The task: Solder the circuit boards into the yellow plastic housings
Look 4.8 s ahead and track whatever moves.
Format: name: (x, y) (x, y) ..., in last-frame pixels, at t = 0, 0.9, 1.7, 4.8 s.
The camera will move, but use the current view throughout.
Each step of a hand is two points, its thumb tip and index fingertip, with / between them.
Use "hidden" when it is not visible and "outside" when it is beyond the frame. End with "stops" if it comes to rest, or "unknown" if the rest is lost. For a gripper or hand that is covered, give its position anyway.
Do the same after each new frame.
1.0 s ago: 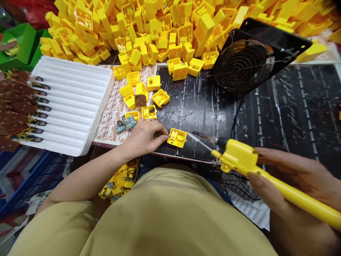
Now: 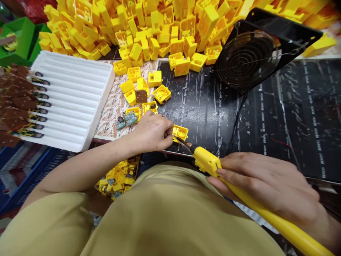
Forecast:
yellow soldering gun: (224, 178) hidden (226, 169) hidden
left hand: (168, 136)/(166, 138) (169, 134)/(165, 138) (167, 129)/(170, 131) (163, 98)/(165, 83)

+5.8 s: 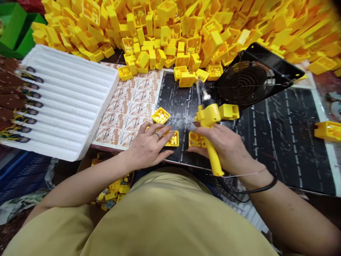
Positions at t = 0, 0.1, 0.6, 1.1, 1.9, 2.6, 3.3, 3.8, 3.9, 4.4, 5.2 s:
yellow soldering gun: (209, 128) (208, 132) (238, 108) (262, 136) (232, 121) (218, 112) (229, 116) (218, 109) (201, 110) (212, 113) (216, 132)
yellow plastic housing: (196, 140) (193, 143) (193, 149) stops
yellow plastic housing: (172, 139) (172, 139) (178, 144) (178, 147) (178, 147) (178, 147) (178, 147) (178, 147) (178, 147) (178, 147) (180, 150)
yellow plastic housing: (229, 112) (229, 112) (226, 127) (224, 143) (220, 157) (219, 156) (219, 156) (219, 156) (219, 156) (219, 156) (213, 152)
yellow plastic housing: (160, 116) (160, 116) (160, 116) (162, 115) (185, 122) (205, 125) (213, 126) (205, 127) (205, 127) (204, 125) (206, 135)
yellow plastic housing: hidden hidden (151, 128) (151, 128) (155, 135) (178, 117) (186, 125) (186, 125) (185, 125) (191, 126) (195, 134)
yellow plastic housing: (186, 80) (186, 80) (186, 80) (186, 80) (186, 80) (186, 80) (186, 78) (169, 104) (163, 121) (167, 123) (182, 134)
left hand: (171, 149)/(173, 132) (171, 145)/(176, 131) (175, 148)/(179, 135) (167, 120)/(164, 106) (158, 140)/(161, 128) (184, 123)/(180, 110) (187, 90)/(189, 81) (168, 102)/(169, 100) (161, 115)/(161, 115) (168, 119)/(159, 117) (186, 167)/(189, 126)
right hand: (191, 146)/(194, 131) (190, 152)/(194, 138) (228, 123)/(218, 118) (223, 152)/(233, 133) (207, 142)/(204, 130) (200, 130)/(201, 116) (209, 133)/(211, 120) (196, 131)/(198, 115) (187, 131)/(188, 115) (195, 133)/(194, 117) (198, 165)/(198, 133)

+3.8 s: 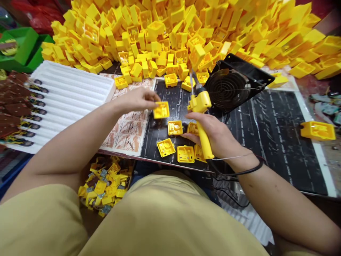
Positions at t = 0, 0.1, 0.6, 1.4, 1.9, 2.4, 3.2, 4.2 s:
yellow soldering gun: (200, 112) (187, 114) (197, 116) (201, 134) (195, 133) (209, 137) (214, 144) hidden
yellow plastic housing: (166, 147) (166, 147) (166, 147) (169, 152) (167, 152) (157, 148) (164, 150) (165, 150)
yellow plastic housing: (200, 154) (200, 154) (200, 154) (198, 152) (191, 153) (187, 154) (197, 155) hidden
yellow plastic housing: (193, 129) (193, 129) (193, 128) (195, 137) (193, 137) (197, 135) (196, 135) (200, 132)
yellow plastic housing: (175, 128) (174, 128) (180, 129) (184, 136) (180, 136) stops
yellow plastic housing: (161, 110) (156, 125) (160, 127) (171, 136) (167, 138) (158, 135) (166, 136) (165, 136)
left hand: (159, 107)/(160, 106) (153, 119)/(153, 120) (159, 123)/(152, 121) (176, 167)/(178, 129) (177, 165)/(177, 128) (141, 143)/(145, 138) (171, 149)/(177, 135) (22, 92)/outside
right hand: (183, 133)/(184, 119) (176, 133)/(175, 119) (183, 135)/(181, 121) (187, 166)/(185, 135) (183, 161)/(183, 135) (194, 148)/(196, 134) (189, 165)/(194, 142) unknown

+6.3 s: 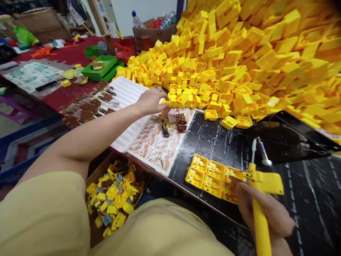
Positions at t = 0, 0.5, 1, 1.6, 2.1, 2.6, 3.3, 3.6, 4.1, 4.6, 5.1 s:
yellow soldering gun: (261, 192) (267, 196) (261, 189) (266, 192) (266, 200) (260, 214) (253, 235) (252, 232) (263, 237) (267, 235) (255, 235)
yellow plastic housing: (231, 193) (237, 195) (243, 196) stops
small wired circuit board: hidden (183, 119) (211, 168) (222, 182) (187, 176) (179, 167) (183, 171) stops
left hand: (170, 106)/(169, 103) (185, 118)/(180, 119) (224, 161)/(206, 162) (220, 182)/(225, 172) (208, 169)/(207, 171) (186, 171)/(186, 171) (183, 175)/(185, 177) stops
right hand: (237, 184)/(238, 186) (245, 188)/(242, 187) (221, 189)/(231, 180) (225, 189)/(237, 187) (230, 205)/(236, 185) unknown

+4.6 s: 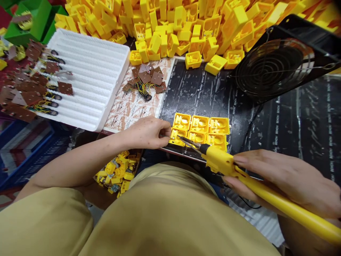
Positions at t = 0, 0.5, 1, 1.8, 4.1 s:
yellow soldering gun: (237, 173) (226, 176) (235, 171) hidden (226, 130)
yellow plastic housing: (217, 142) (217, 142) (217, 142) (217, 142) (209, 143)
yellow plastic housing: (219, 126) (219, 126) (219, 126) (219, 126) (211, 125)
small wired circuit board: (164, 133) (164, 133) (164, 134) (160, 126) hidden
left hand: (163, 138)/(165, 140) (164, 138)/(166, 139) (164, 139)/(165, 141) (168, 130)/(169, 130) (168, 126)/(168, 127)
right hand: (228, 174)/(227, 162) (213, 175)/(221, 174) (228, 175)/(230, 161) unknown

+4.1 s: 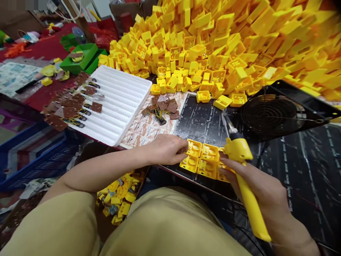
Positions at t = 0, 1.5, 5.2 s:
yellow soldering gun: (240, 164) (227, 123) (255, 190)
yellow plastic housing: (224, 174) hidden (232, 176)
yellow plastic housing: (224, 156) hidden (237, 155)
small wired circuit board: hidden (200, 122) (180, 141)
left hand: (182, 150)/(181, 151) (209, 113)/(207, 117) (184, 146)/(185, 147)
right hand: (228, 171)/(222, 159) (199, 131)/(211, 122) (242, 190)/(248, 178)

